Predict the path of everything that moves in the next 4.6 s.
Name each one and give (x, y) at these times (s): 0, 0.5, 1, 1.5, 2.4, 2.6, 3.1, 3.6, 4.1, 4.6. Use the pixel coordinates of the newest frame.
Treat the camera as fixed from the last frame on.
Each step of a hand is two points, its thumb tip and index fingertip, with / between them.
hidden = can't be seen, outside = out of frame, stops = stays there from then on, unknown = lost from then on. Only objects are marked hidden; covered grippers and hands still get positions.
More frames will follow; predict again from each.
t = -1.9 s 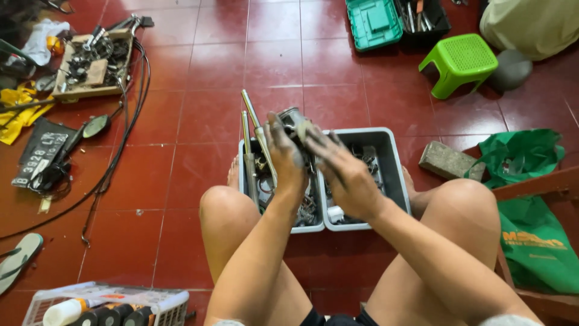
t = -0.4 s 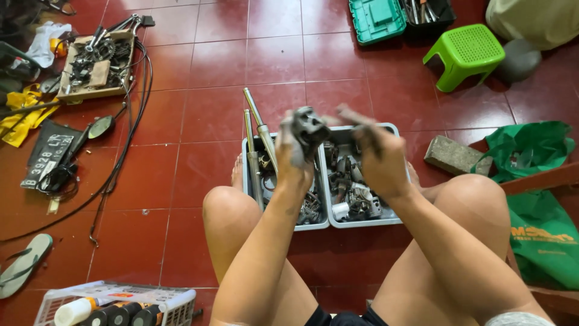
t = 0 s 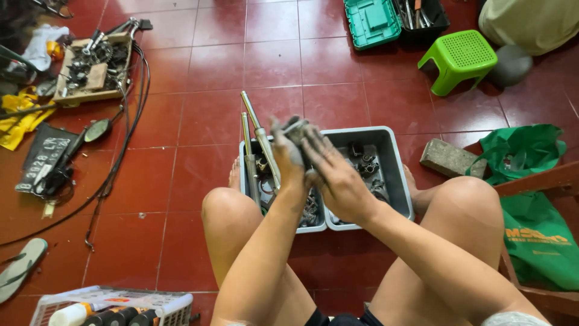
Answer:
metal engine piston: (295, 133) (288, 136) (302, 135) (308, 133) (330, 147) (327, 139) (310, 135) (309, 130) (303, 130) (316, 136)
dark piece of sandpaper: (306, 138) (311, 162) (325, 143) (332, 139) (335, 129) (338, 127) (329, 133) (331, 134) (342, 137) (341, 140)
left hand: (279, 123)/(304, 121) (258, 118)/(285, 116) (310, 122)/(310, 127) (318, 125)/(304, 123) (337, 136)/(321, 129) (341, 132)/(326, 124) (322, 126)/(310, 122) (323, 121)/(309, 117) (306, 110)/(300, 112) (310, 109)/(315, 117)
right hand: (310, 165)/(305, 135) (311, 177)/(297, 150) (330, 144)/(315, 123) (336, 143)/(320, 124) (350, 135)/(329, 156) (360, 132)/(330, 146) (350, 140)/(326, 132) (347, 139)/(325, 127) (369, 128)/(353, 137) (351, 134)/(334, 116)

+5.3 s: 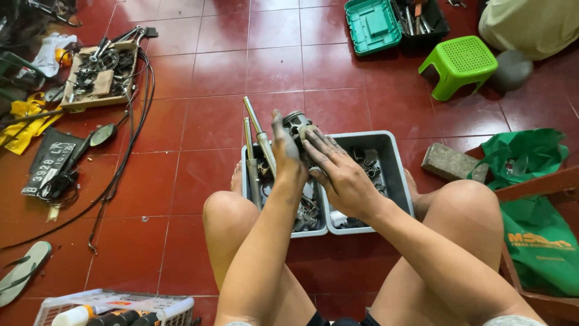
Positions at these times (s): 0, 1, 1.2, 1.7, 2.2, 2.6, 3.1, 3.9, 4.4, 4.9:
metal engine piston: (297, 128) (313, 126) (317, 127) (313, 130) (302, 129) (305, 135) (304, 133) (317, 141) (325, 140) (321, 138)
dark piece of sandpaper: (305, 135) (336, 147) (341, 147) (332, 152) (371, 119) (324, 157) (336, 161) (329, 170) (329, 167) (330, 151)
left hand: (275, 112)/(287, 111) (289, 111)/(311, 117) (303, 109)/(315, 119) (294, 113)/(305, 117) (278, 117)/(297, 121) (286, 118)/(307, 123) (288, 115)/(303, 112) (310, 121)/(311, 120) (316, 120)/(320, 120) (311, 116)/(323, 116)
right hand: (309, 166)/(302, 138) (332, 145)/(322, 138) (327, 153)/(322, 141) (323, 159)/(319, 143) (358, 123)/(363, 114) (309, 163)/(306, 142) (322, 162)/(318, 154) (313, 192)/(327, 194) (326, 181)/(332, 173) (326, 165)/(336, 181)

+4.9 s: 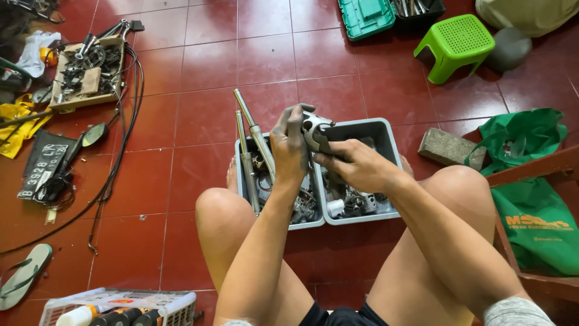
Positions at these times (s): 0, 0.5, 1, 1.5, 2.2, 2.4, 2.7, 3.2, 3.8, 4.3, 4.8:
metal engine piston: (315, 129) (275, 123) (316, 156) (321, 136) (312, 125) (309, 120) (312, 127) (316, 131) (305, 131) (305, 129) (297, 129)
dark piece of sandpaper: (324, 143) (355, 119) (400, 129) (386, 144) (342, 138) (342, 135) (344, 128) (370, 109) (328, 141) (348, 137) (332, 150)
left hand: (303, 107)/(316, 106) (243, 103)/(267, 105) (295, 121)/(327, 127) (297, 126)/(314, 115) (306, 118)/(313, 113) (298, 120)/(301, 94) (295, 113)/(308, 105) (299, 117)/(315, 110) (289, 122)/(300, 113) (286, 117)/(302, 113) (276, 116)/(293, 111)
right hand: (321, 158)/(331, 173) (370, 124)/(357, 133) (411, 128)/(423, 112) (385, 140)/(391, 125) (343, 123)/(339, 135) (324, 152)/(324, 137) (341, 144)/(346, 135) (355, 118)/(384, 102) (332, 167)/(320, 134) (333, 148)/(324, 143) (328, 159)/(314, 146)

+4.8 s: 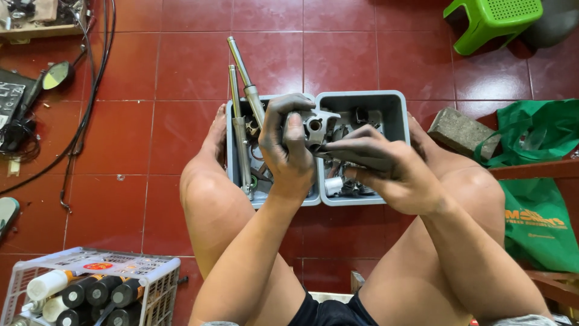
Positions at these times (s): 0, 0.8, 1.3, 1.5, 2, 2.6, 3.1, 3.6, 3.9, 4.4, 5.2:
metal engine piston: (317, 130) (322, 141) (325, 135) (324, 132) (288, 122) (303, 125) (306, 126) (303, 125) (321, 136) (332, 147) (321, 125)
dark piece of sandpaper: (355, 157) (336, 171) (338, 159) (338, 155) (370, 117) (356, 115) (324, 126) (305, 114) (332, 156) (345, 153) (331, 121)
left hand: (293, 114)/(313, 106) (299, 122)/(326, 121) (301, 115)/(325, 113) (302, 109)/(324, 109) (259, 96)/(276, 90) (336, 112)/(328, 102) (278, 95)/(289, 84) (270, 111)/(304, 88) (306, 118)/(295, 78) (301, 115)/(344, 127) (349, 153)/(295, 66)
right hand: (348, 166)/(335, 151) (338, 201)/(323, 174) (345, 166)/(340, 164) (346, 162)/(340, 163) (396, 121)/(388, 108) (373, 121)/(364, 106) (341, 151)/(324, 124) (317, 178)/(310, 122) (320, 190)/(321, 135) (334, 141)/(333, 123) (362, 142)/(336, 122)

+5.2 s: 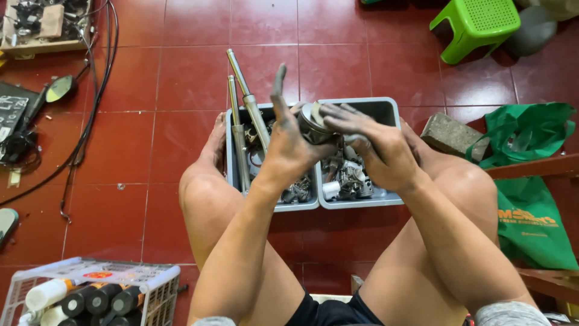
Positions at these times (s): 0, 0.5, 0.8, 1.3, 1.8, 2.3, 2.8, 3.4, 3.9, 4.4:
metal engine piston: (314, 123) (318, 129) (326, 129) (312, 118) (313, 125) (318, 117) (327, 128) (297, 106) (359, 133) hidden
dark piece of sandpaper: (322, 116) (318, 120) (341, 122) (341, 124) (312, 117) (320, 108) (320, 109) (312, 116) (379, 124) (384, 129)
left hand: (341, 149)/(289, 68) (337, 148)/(293, 77) (358, 147)/(309, 91) (341, 135)/(268, 67) (332, 133)/(278, 78) (346, 138)/(282, 64) (340, 146)/(281, 83) (321, 116)/(266, 75) (359, 124)/(349, 122) (310, 172)/(309, 155)
right hand: (351, 134)/(327, 118) (336, 146)/(318, 121) (347, 140)/(325, 115) (342, 146)/(324, 119) (329, 154)/(310, 113) (339, 137)/(323, 103) (329, 177)/(318, 107) (332, 154)/(321, 135) (364, 120)/(367, 118) (372, 130)/(379, 125)

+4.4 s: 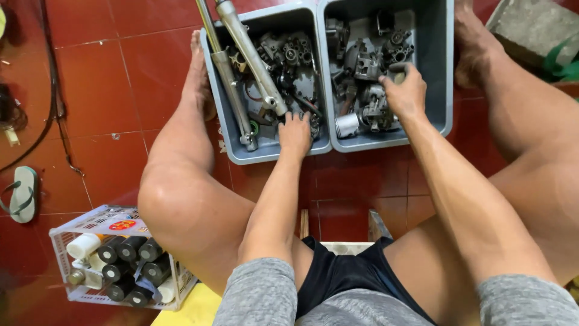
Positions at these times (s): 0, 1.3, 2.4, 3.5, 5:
dark piece of sandpaper: (398, 74) (376, 79) (291, 185) (325, 159) (370, 161)
grey metal carburetor: (289, 53) (289, 75) (278, 121) (292, 135) (311, 120)
left hand: (309, 135)/(306, 114) (293, 96)/(286, 75) (252, 114)/(270, 114) (294, 137)/(277, 110) (352, 156)/(331, 134)
right hand: (382, 78)/(393, 69) (367, 83)/(368, 74) (306, 237)/(282, 144) (344, 167)/(288, 171) (387, 157)/(356, 113)

